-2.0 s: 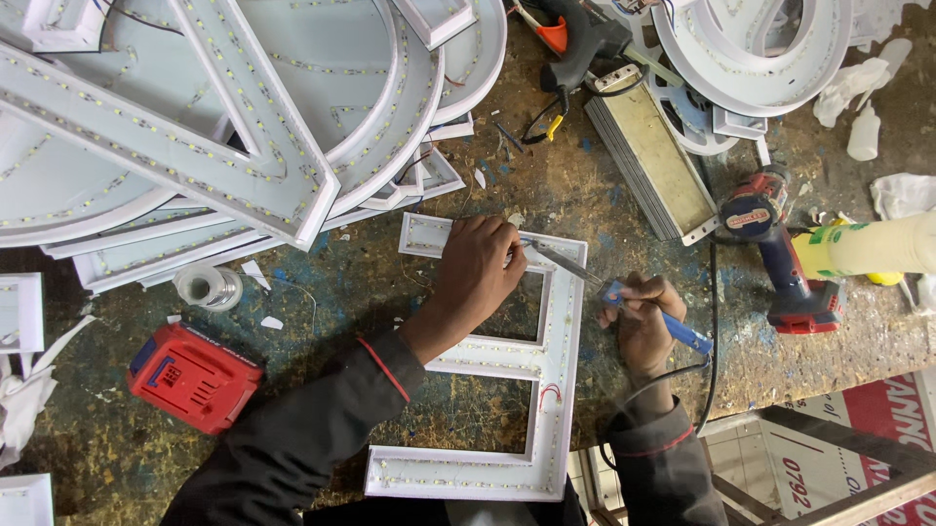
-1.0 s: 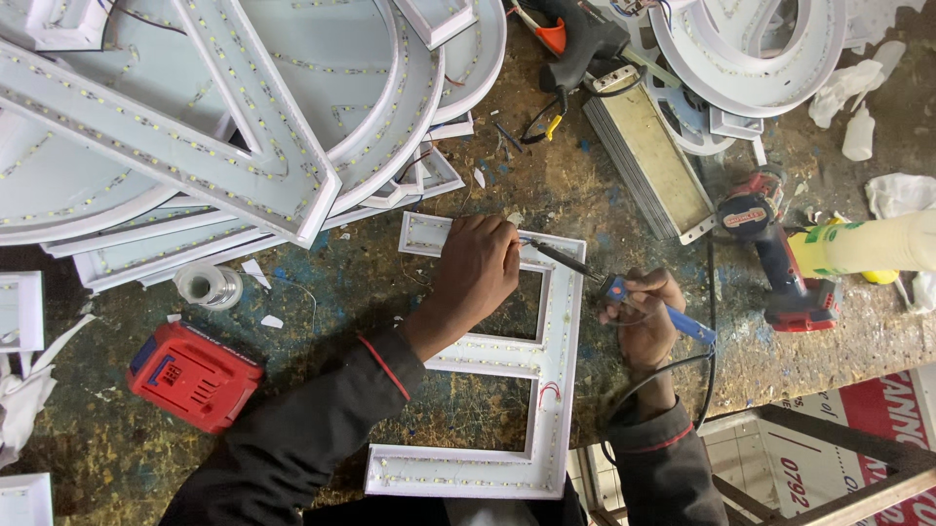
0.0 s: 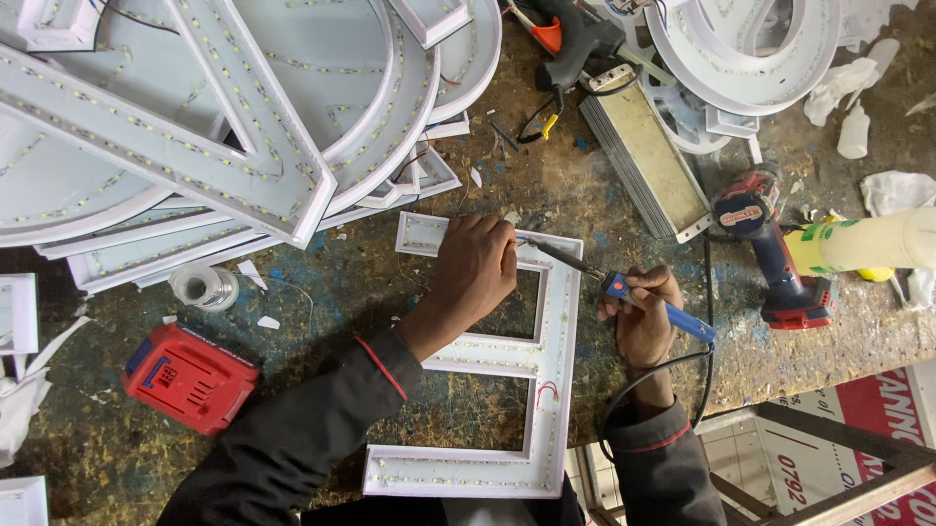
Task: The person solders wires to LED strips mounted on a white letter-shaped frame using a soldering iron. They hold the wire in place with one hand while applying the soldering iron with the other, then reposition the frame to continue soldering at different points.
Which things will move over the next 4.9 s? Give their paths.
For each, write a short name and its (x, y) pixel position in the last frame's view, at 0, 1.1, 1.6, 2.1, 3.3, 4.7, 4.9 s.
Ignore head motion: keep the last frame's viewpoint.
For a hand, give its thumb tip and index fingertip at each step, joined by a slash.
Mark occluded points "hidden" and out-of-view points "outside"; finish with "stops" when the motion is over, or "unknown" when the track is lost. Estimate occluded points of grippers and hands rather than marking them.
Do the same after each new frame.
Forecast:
right hand: (633, 292)/(630, 287) (625, 293)/(623, 290) (626, 294)/(624, 289) (622, 298)/(621, 296) (653, 285)/(652, 296) (627, 279)/(633, 295) (626, 280)/(630, 296)

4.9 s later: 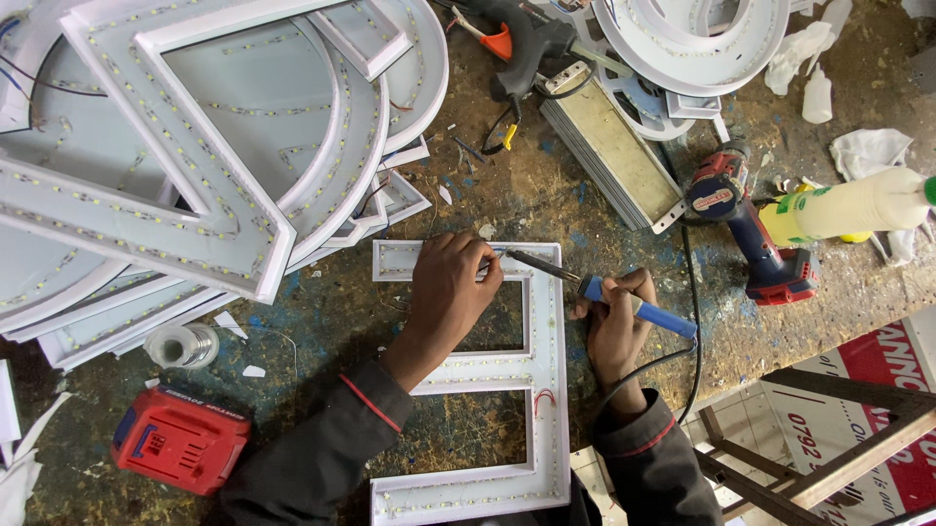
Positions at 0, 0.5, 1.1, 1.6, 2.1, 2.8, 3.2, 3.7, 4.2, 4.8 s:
blue soldering iron: (597, 289) (594, 293) (592, 296) (596, 295) (594, 293) (594, 293) (593, 295) (590, 302) stops
right hand: (606, 280)/(612, 295) (600, 288)/(611, 299) (598, 293)/(608, 301) (601, 291)/(612, 298) (601, 291)/(612, 297) (601, 289)/(609, 295) (601, 290)/(607, 297) (595, 300)/(603, 308) (586, 306)/(596, 311) (595, 299)/(601, 309)

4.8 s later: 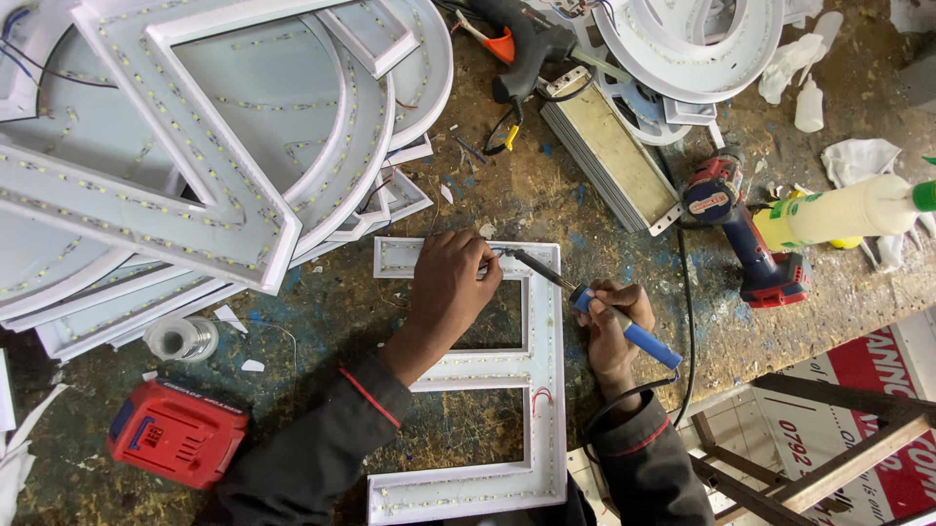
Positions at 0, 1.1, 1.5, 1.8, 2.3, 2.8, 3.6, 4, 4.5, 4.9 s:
right hand: (594, 298)/(599, 308) (589, 302)/(595, 306) (590, 302)/(594, 307) (590, 301)/(594, 306) (588, 305)/(595, 310) (584, 305)/(590, 311) (589, 303)/(590, 309) (593, 307)/(600, 315) (589, 308)/(596, 316) (579, 312)/(588, 314)

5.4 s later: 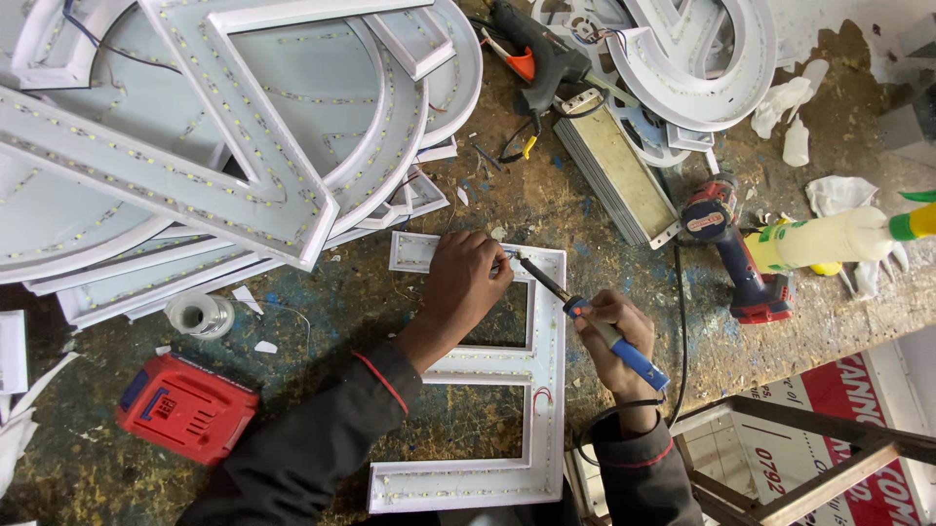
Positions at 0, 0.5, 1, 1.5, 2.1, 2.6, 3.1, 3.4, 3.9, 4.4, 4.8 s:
blue soldering iron: (586, 316) (595, 316) (659, 320) (643, 316) (603, 305) stops
right hand: (578, 313)/(589, 322) (589, 319)/(591, 325) (688, 331)/(668, 326) (671, 313)/(652, 313) (625, 298)/(624, 307) (624, 287)/(620, 297) stops

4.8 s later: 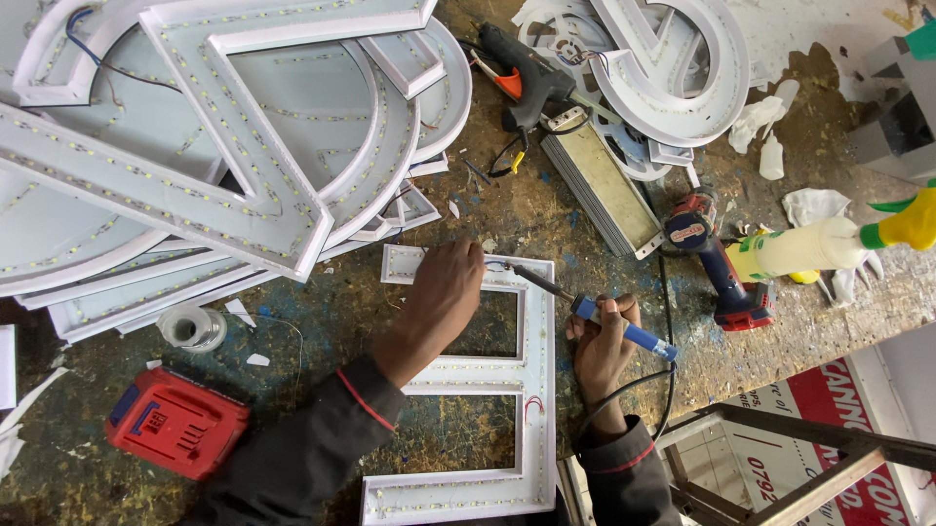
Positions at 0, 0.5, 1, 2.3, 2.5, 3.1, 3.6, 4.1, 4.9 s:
blue soldering iron: (588, 310) (587, 309) (586, 307) (582, 312) (582, 311) (591, 314) (615, 307) (597, 263) (593, 262)
thin blue and red wire: (490, 263) (488, 264) (475, 310) (477, 315) (476, 315) (471, 316) (482, 221) (479, 288) (480, 294)
left hand: (478, 272)/(474, 264) (492, 301)/(478, 293) (479, 268)/(469, 265) (476, 269)/(468, 272) (476, 269)/(468, 272) (475, 268)/(468, 272) (467, 230)/(462, 239) (466, 281)/(455, 279) (467, 288)/(456, 272)
right hand: (608, 301)/(606, 311) (604, 298)/(601, 310) (604, 299)/(599, 308) (598, 307)/(594, 320) (597, 307)/(593, 319) (608, 308)/(605, 315) (645, 296)/(628, 306) (626, 238)/(613, 252) (629, 235)/(611, 251)

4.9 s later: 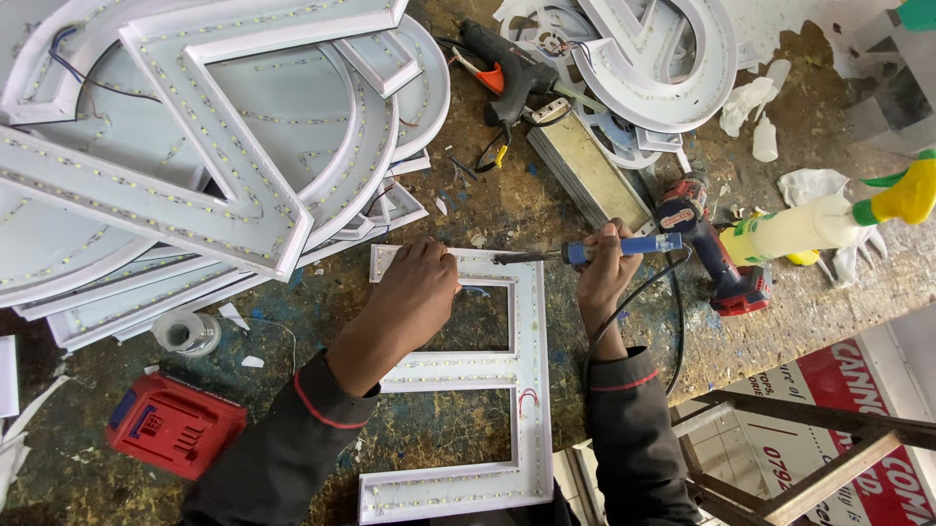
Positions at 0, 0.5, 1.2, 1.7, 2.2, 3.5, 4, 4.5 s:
blue soldering iron: (584, 253) (607, 241) (587, 250) (585, 249) (596, 250) (613, 248) (640, 254) (537, 453)
thin blue and red wire: (471, 289) (469, 290) (468, 290) (467, 290) (466, 291) (462, 279) (401, 306) (328, 349)
left hand: (457, 284)/(447, 269) (455, 281)/(444, 268) (453, 285)/(441, 266) (453, 284)/(441, 266) (452, 283)/(440, 265) (440, 275)/(435, 274) (376, 312)/(382, 305) (291, 337)/(303, 338)
right hand: (617, 224)/(601, 241) (644, 221)/(619, 230) (602, 225)/(605, 241) (593, 225)/(599, 247) (603, 229)/(607, 251) (637, 225)/(634, 242) (661, 239)/(647, 246) (494, 525)/(519, 485)

